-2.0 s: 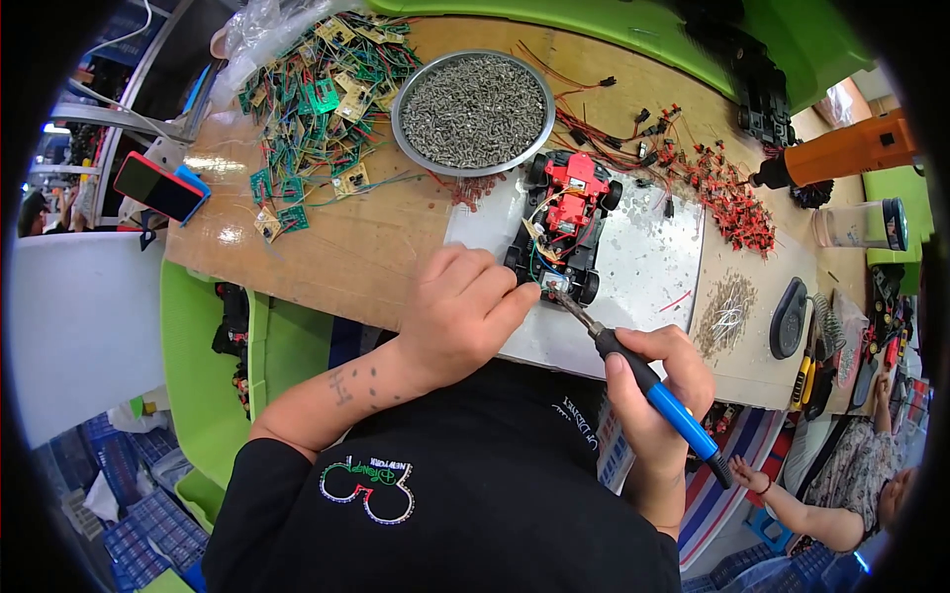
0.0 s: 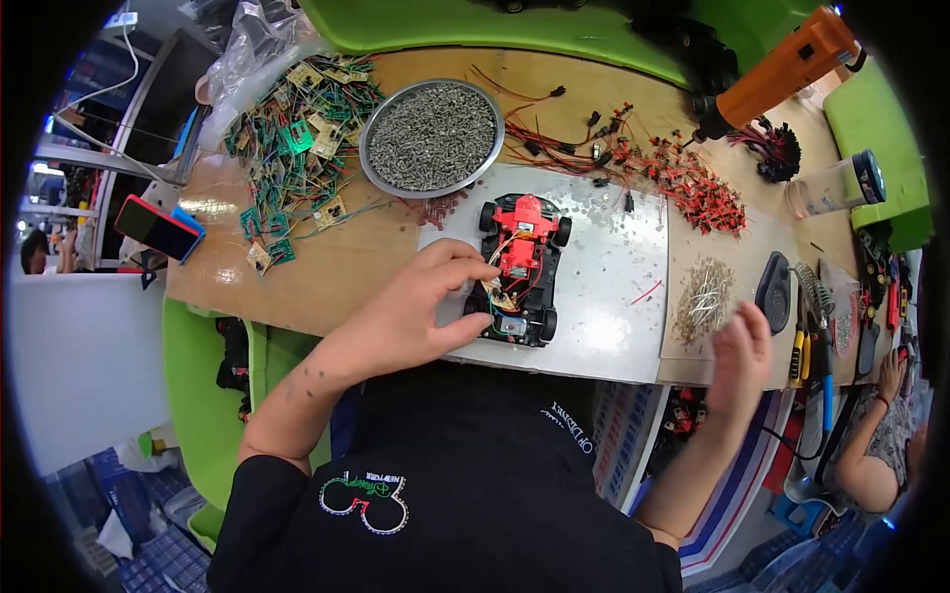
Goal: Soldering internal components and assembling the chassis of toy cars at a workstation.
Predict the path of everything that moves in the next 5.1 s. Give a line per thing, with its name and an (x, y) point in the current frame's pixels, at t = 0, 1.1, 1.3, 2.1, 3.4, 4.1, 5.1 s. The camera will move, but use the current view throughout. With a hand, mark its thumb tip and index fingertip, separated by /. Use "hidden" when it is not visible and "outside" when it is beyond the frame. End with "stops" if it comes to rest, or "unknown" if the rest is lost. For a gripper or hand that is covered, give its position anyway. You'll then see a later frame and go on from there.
small wired circuit board: (497, 291) (524, 274) (526, 277) (525, 271) hidden hidden (534, 278)
orange electric screwdriver: (775, 77) (775, 77) (775, 77) (775, 77) (772, 95) (768, 261) (755, 278)
left hand: (486, 317)/(494, 275) (496, 297)/(516, 259) (488, 297)/(515, 264) (415, 161)/(414, 151) (538, 287)/(530, 276) (544, 285)/(528, 274) (532, 278)/(533, 259)
right hand: (733, 320)/(740, 300) (562, 318)/(549, 293) (561, 318)/(550, 294) (531, 299)/(543, 252) (744, 66)/(764, 59) (752, 243)/(661, 166) (586, 251)/(604, 209)

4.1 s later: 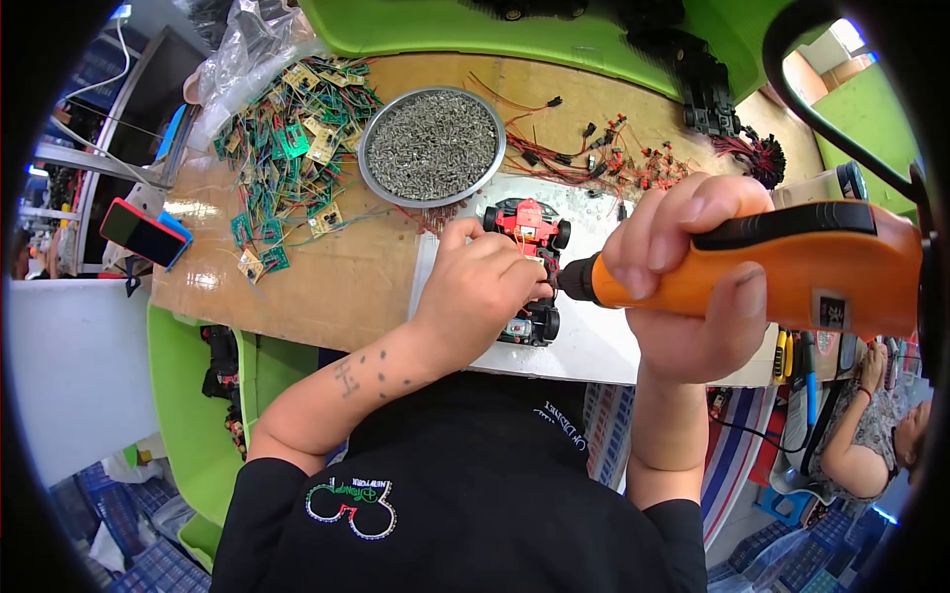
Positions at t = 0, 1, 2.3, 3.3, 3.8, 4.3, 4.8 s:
red and black toy car chassis: (524, 270) (524, 270) (524, 274) (149, 361) hidden hidden hidden
orange electric screwdriver: (757, 271) (741, 287) (726, 206) (753, 195) (772, 223) (792, 216) (792, 216)
left hand: (546, 294)/(532, 283) (535, 287)/(537, 270) (531, 316)/(517, 254) (182, 355)/(149, 323) (487, 21)/(449, 11) outside outside
right hand: (763, 277)/(684, 200) (618, 275)/(625, 232) (633, 165)/(618, 145) (746, 158)/(739, 139) (804, 158)/(746, 107) (655, 8)/(660, 20) outside

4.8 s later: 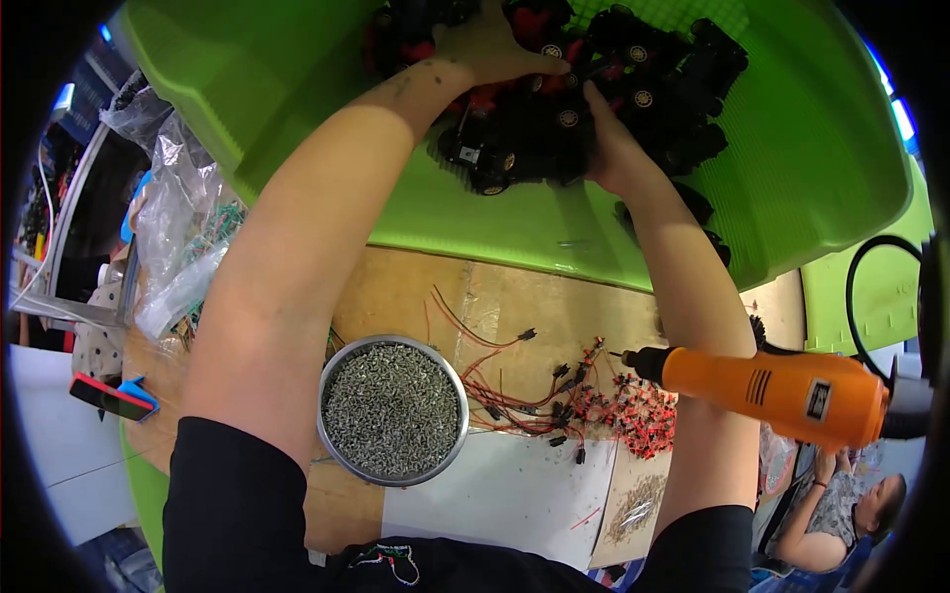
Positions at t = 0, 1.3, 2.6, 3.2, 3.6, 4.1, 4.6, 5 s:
red and black toy car chassis with gold wheels: hidden (530, 247) (467, 527) (475, 529) (478, 521) (474, 518) (486, 530) (497, 542)
bunch of black toy car chassis: (534, 107) (541, 308) stops
short red wire: hidden hidden (544, 494) (504, 535) (475, 540) (463, 535) (469, 526) (477, 525)
left hand: (567, 79)/(506, 12) (510, 270)/(516, 211) (474, 548)/(478, 539) (452, 535)/(442, 514) (458, 543)/(460, 499) (455, 541)/(454, 498) (462, 553)/(465, 507) (457, 542)/(465, 513)
right hand: (589, 83)/(561, 109) (644, 361)/(636, 358) (558, 500)/(568, 496) (532, 544)/(539, 544) (486, 546)/(492, 557) (476, 547)/(484, 557) (478, 543)/(486, 543) (518, 545)/(524, 530)

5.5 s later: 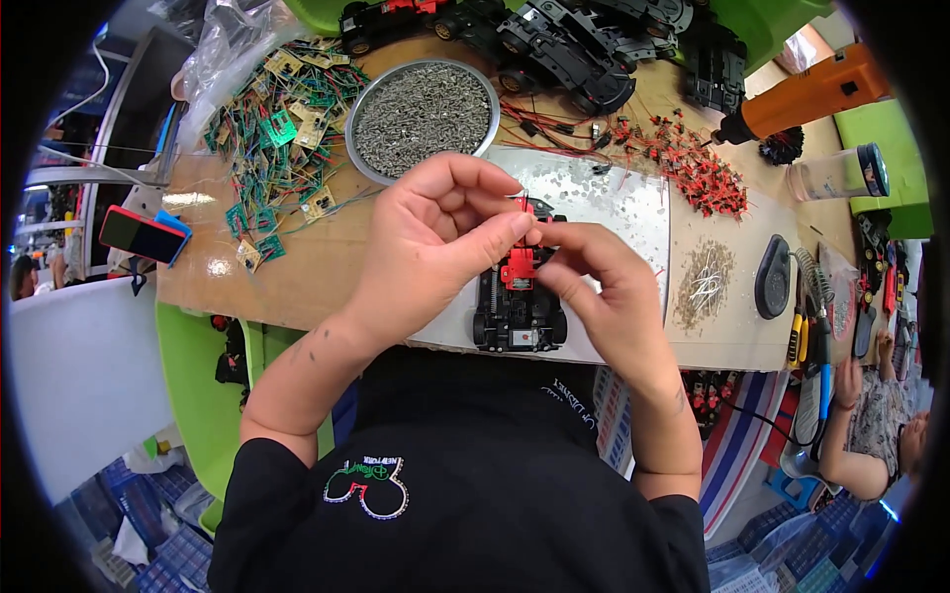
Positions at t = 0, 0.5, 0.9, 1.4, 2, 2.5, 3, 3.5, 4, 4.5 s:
orange electric screwdriver: (809, 95) (809, 95) (809, 95) (809, 95) (809, 95) (809, 95) (809, 95) (809, 95) (775, 72) (708, 229)
short red wire: (527, 208) (539, 247) (545, 242) hidden hidden hidden hidden hidden hidden hidden
small red wired switch: hidden hidden hidden hidden hidden (581, 272) (525, 302) (533, 292) stops
left hand: (523, 225)/(516, 182) (536, 286)/(531, 288) (524, 255)/(527, 239) (530, 245)/(535, 215) (549, 225)/(533, 228) (514, 282)/(518, 217) (486, 354)/(496, 312) (445, 186)/(440, 168) (416, 128)/(424, 117) (524, 267)/(511, 256)
right hand: (540, 269)/(541, 248) (547, 276)/(540, 252) (552, 264)/(553, 244) (550, 269)/(551, 256) (635, 153)/(642, 156) (593, 278)/(592, 262) (547, 327)/(533, 306) (621, 244)/(624, 196) (743, 37)/(756, 19) (743, 228)/(639, 134)

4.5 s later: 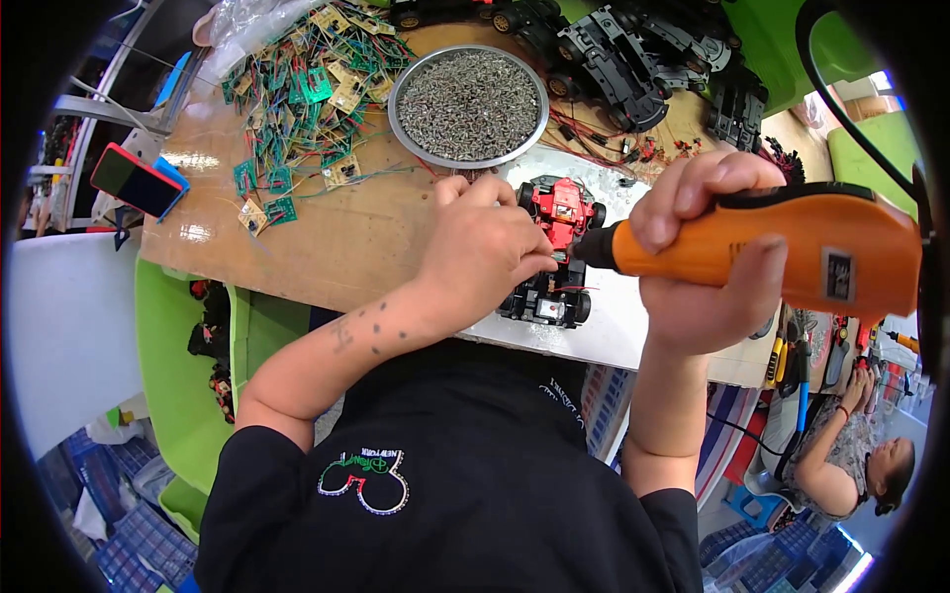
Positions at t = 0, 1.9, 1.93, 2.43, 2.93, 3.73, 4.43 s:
blue-handled soldering iron: (803, 387) (803, 387) (803, 387) (803, 387) (803, 387) (803, 387) (722, 407)
orange electric screwdriver: (757, 246) (733, 284) (731, 285) (745, 314) (730, 300) (830, 133) (830, 133)
left hand: (548, 263)/(537, 251) (538, 309)/(545, 301) (539, 309)/(544, 301) (546, 307)/(540, 285) (546, 330)/(544, 283) (602, 229)/(597, 223) (566, 269)/(576, 266)
right hand: (790, 249)/(713, 163) (692, 274)/(661, 216) (686, 277)/(657, 216) (751, 325)/(695, 234) (688, 293)/(672, 237) (775, 368)/(780, 353) (705, 380)/(718, 373)

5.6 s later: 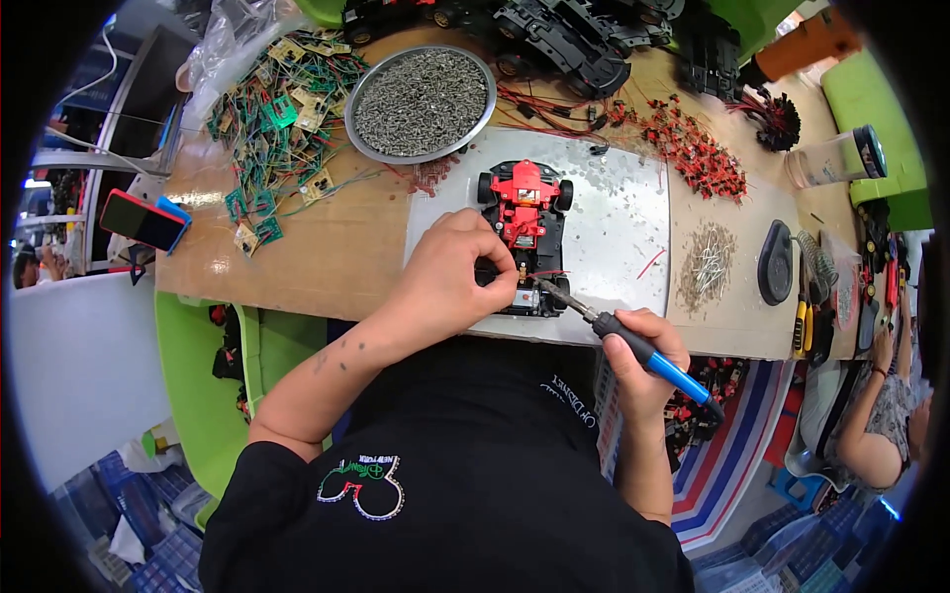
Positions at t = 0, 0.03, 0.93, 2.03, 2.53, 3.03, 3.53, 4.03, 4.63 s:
blue-handled soldering iron: (641, 351) (641, 350) (610, 316) (587, 278) (528, 298) (594, 278) (634, 276) (607, 233) (678, 275)
small green wired circuit board: (269, 231) (269, 231) (269, 231) hidden (355, 215) (516, 245) (549, 272) (562, 260) (617, 268)
left hand: (507, 279)/(498, 273) (508, 280)/(499, 273) (511, 278)/(506, 274) (331, 194)/(327, 179) (348, 200)/(353, 195) (496, 257)/(478, 223) (537, 308)/(550, 235) (549, 317)/(537, 281) (496, 247)/(495, 237)
right hand: (603, 338)/(617, 314) (601, 337)/(616, 314) (574, 321)/(599, 286) (581, 280)/(606, 240) (548, 284)/(553, 265) (542, 266)/(580, 227) (577, 274)/(615, 224) (589, 263)/(619, 206) (630, 278)/(664, 245)

